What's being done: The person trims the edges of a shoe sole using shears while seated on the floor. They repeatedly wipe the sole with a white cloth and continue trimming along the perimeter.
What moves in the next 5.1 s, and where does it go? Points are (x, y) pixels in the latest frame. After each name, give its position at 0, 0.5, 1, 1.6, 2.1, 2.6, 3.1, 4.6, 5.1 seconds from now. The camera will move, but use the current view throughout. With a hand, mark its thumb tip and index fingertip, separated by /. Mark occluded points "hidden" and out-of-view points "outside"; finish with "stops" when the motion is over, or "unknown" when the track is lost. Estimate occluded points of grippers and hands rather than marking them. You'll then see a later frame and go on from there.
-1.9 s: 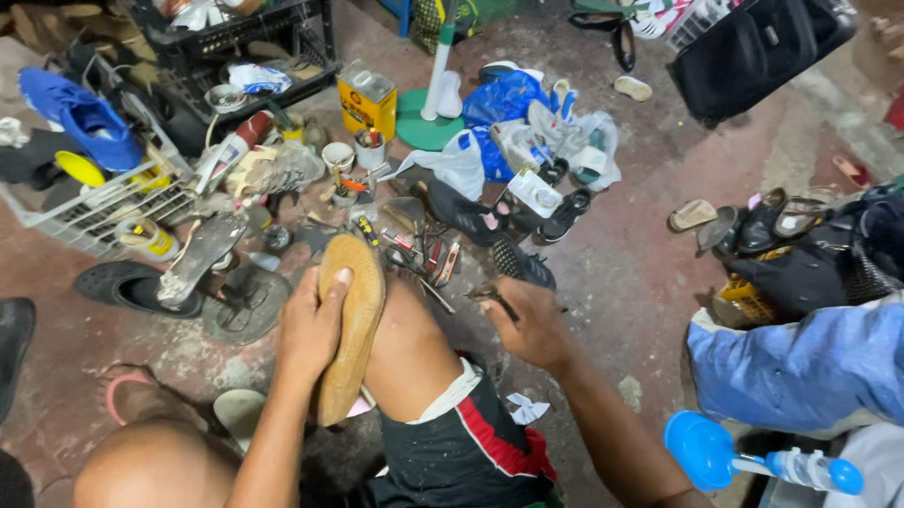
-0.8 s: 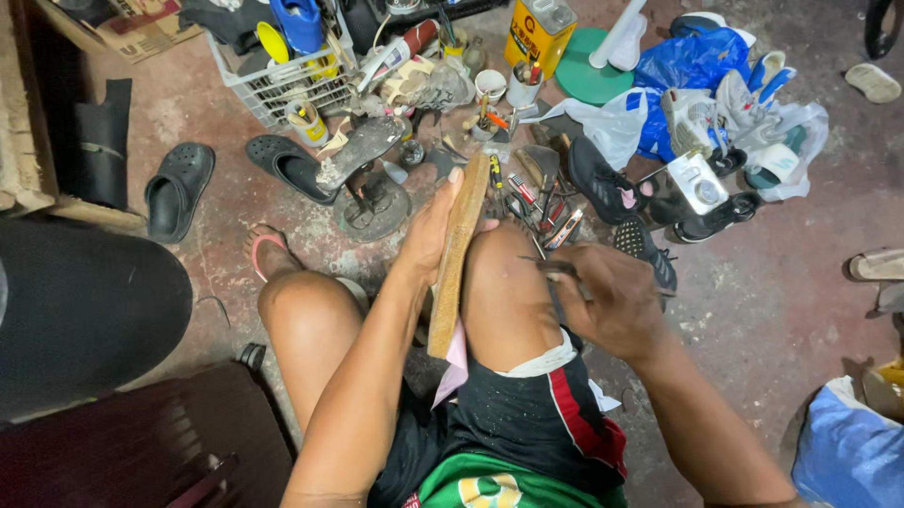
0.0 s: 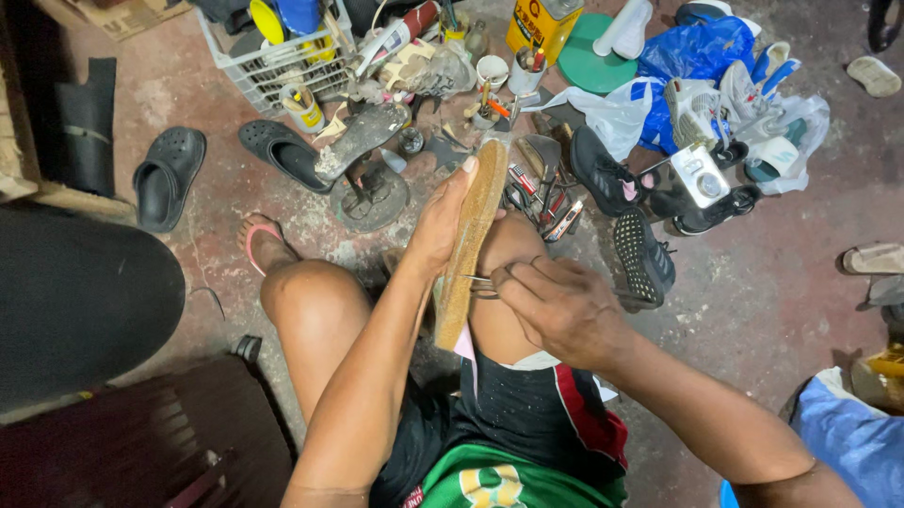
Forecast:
dark metal shears: (489, 285) (520, 253) (498, 281) (517, 255) (509, 272) (510, 247) (481, 289) stops
left hand: (467, 164)/(498, 171) (478, 172)/(505, 172) (471, 172)/(497, 173) (473, 174)/(498, 172) (474, 172)/(499, 171) (467, 169)/(492, 165) (452, 164)/(484, 170) (449, 158)/(481, 164) (447, 159)/(477, 159)
right hand: (519, 295)/(508, 275) (544, 270)/(531, 242) (531, 303)/(512, 278) (542, 274)/(530, 247) (524, 297)/(516, 282) (526, 276)/(520, 259) (509, 288)/(500, 284) (490, 297)/(479, 291) (490, 300)/(484, 297)

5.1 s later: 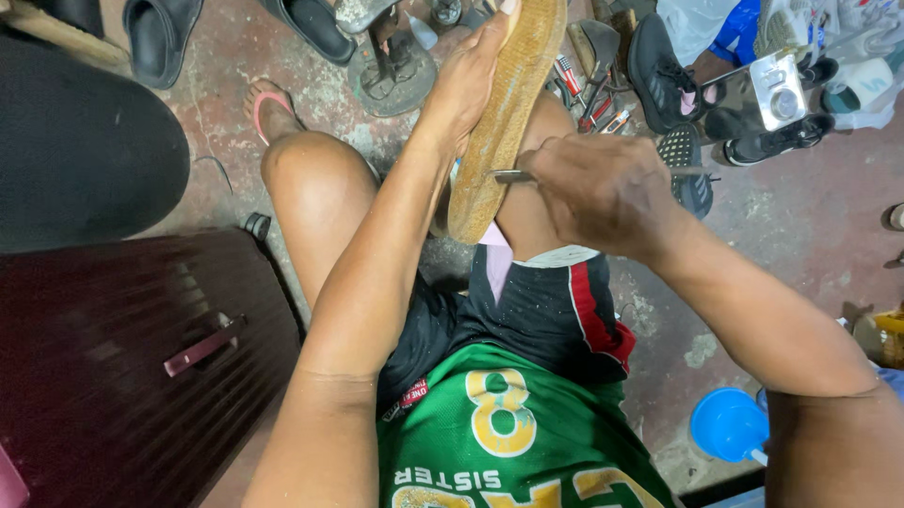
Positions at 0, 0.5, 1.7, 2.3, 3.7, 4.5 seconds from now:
tan cork shoe sole: (507, 117) (505, 116) (411, 114) (377, 130) (408, 125) (441, 105)
dark metal shears: (520, 175) (544, 131) (583, 137) (494, 169) (460, 125) (518, 103)
left hand: (501, 14)/(535, 22) (508, 12)/(541, 29) outside/(422, 4) (313, 28)/(355, 34) (371, 23)/(409, 55) (383, 11)/(416, 17)
right hand: (535, 190)/(530, 184) (569, 144)/(569, 144) (541, 117)/(550, 130) (447, 150)/(445, 139) (440, 133)/(447, 108) (473, 115)/(486, 96)

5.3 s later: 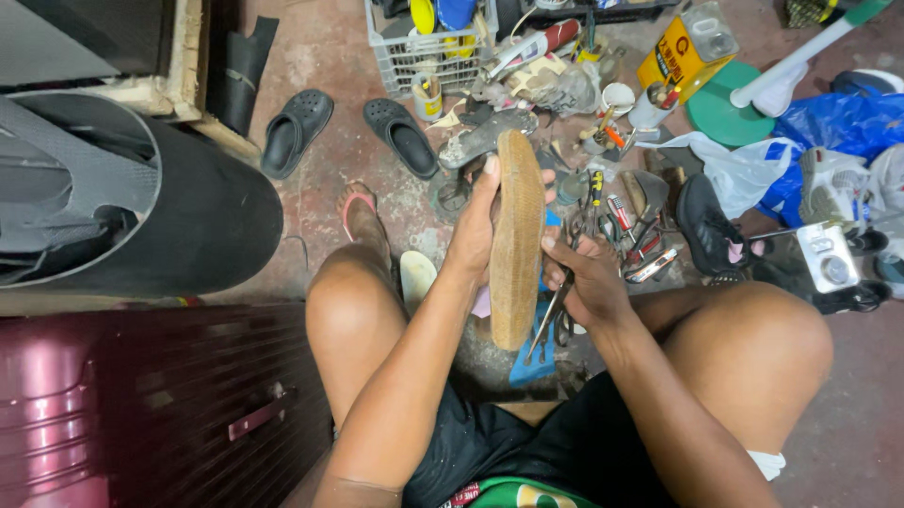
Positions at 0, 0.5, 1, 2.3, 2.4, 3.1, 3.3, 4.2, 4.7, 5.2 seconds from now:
tan cork shoe sole: (517, 240) (505, 240) (520, 229) (563, 225) (567, 223) (574, 210) (578, 207) (565, 188) stops
dark metal shears: (558, 294) (557, 281) outside (679, 301) stops
white cloth rag: hidden hidden hidden (652, 425) (652, 425) (652, 425) (619, 351) (609, 271) (609, 278) (607, 287)
left hand: (487, 164)/(532, 160) (492, 167)/(502, 148) (483, 155)/(515, 158) (543, 189)/(547, 200) (550, 183)/(549, 193) (557, 187)/(548, 174) (552, 188)/(560, 169) (609, 237)/(613, 223) (626, 243)/(630, 243) (625, 258)/(619, 258)
right hand: (549, 242)/(547, 242) (551, 230)/(544, 229) outside (625, 352)/(625, 349) (616, 357)/(618, 350) (607, 360)/(613, 360) (630, 315)/(635, 322) (628, 246)/(627, 247) (635, 253)/(636, 249) (631, 260)/(623, 263)

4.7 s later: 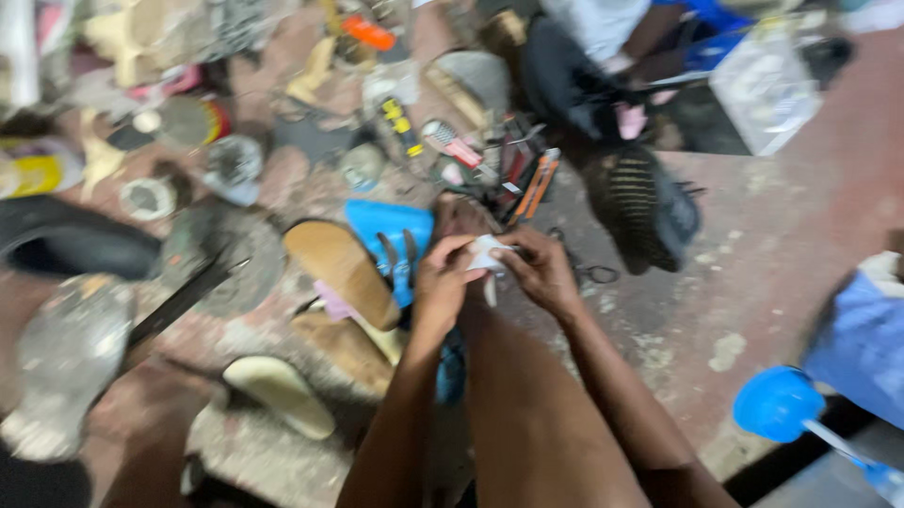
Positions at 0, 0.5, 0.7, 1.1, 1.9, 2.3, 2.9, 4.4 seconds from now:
white cloth rag: (484, 254) (489, 255) (490, 259) (485, 277) (478, 263) (477, 254) (427, 194) (485, 196)
small clear glass bottle: (363, 165) (363, 165) (363, 165) (363, 165) (363, 165) (363, 165) (410, 221) (360, 183)
left hand: (475, 241)/(481, 231) (485, 251)/(479, 245) (485, 262)/(474, 236) (470, 270)/(475, 251) (411, 241)/(412, 230) (380, 190)/(336, 136) (416, 251)/(391, 194) (376, 199)/(337, 149)
right hand: (493, 250)/(492, 240) (495, 245)/(488, 247) (493, 253)/(485, 253) (486, 254)/(483, 259) (470, 265)/(471, 251) (473, 253)/(474, 243) (426, 202)/(426, 185) (495, 208)/(497, 199)

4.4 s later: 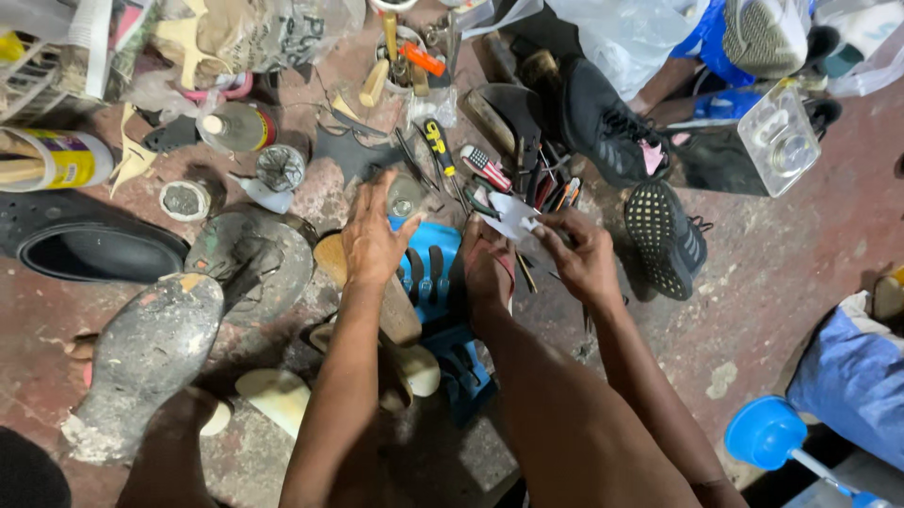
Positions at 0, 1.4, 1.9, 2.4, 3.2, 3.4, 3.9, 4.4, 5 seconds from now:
tan cork shoe sole: (391, 306) (300, 492) outside outside outside outside outside outside outside
white cloth rag: (514, 219) (707, 486) (701, 505) (679, 486) outside outside outside outside outside
left hand: (420, 215)/(390, 164) outside/(266, 502) unknown
right hand: (538, 230)/(539, 222) (734, 501)/(728, 477) outside/(722, 489) (705, 492)/(696, 466) outside outside outside outside outside

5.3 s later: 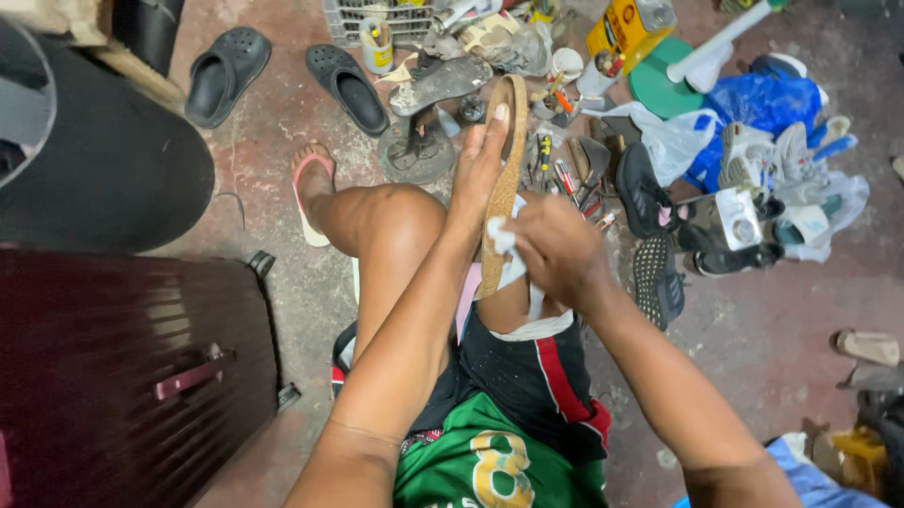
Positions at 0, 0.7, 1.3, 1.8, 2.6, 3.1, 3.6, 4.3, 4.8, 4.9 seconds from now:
tan cork shoe sole: (506, 188) (501, 189) (494, 201) (491, 202) (473, 193) (425, 180) (468, 185) (512, 197) (508, 224) (507, 223)
dark metal shears: (603, 289) (603, 289) (603, 289) (603, 289) (603, 289) (603, 289) (614, 275) (625, 283) (696, 250) (695, 238)
white cloth rag: (506, 246) (494, 241) (519, 170) (520, 169) (489, 262) (617, 313) (583, 366) stops
left hand: (500, 113)/(516, 135) (497, 117)/(509, 139) (495, 126)/(506, 145) (492, 126)/(503, 144) (470, 125)/(488, 139) (420, 132)/(456, 139) (462, 135)/(503, 140) (508, 130)/(515, 151) (511, 149)/(522, 178) (516, 147)/(521, 175)
right hand: (513, 244)/(504, 230) (500, 230)/(491, 216) (532, 162)/(532, 144) (530, 174)/(528, 159) (511, 261)/(495, 248) (630, 307)/(632, 301) (604, 280)/(618, 272) (610, 276)/(621, 270) (689, 249)/(681, 251) (691, 243)/(683, 239)

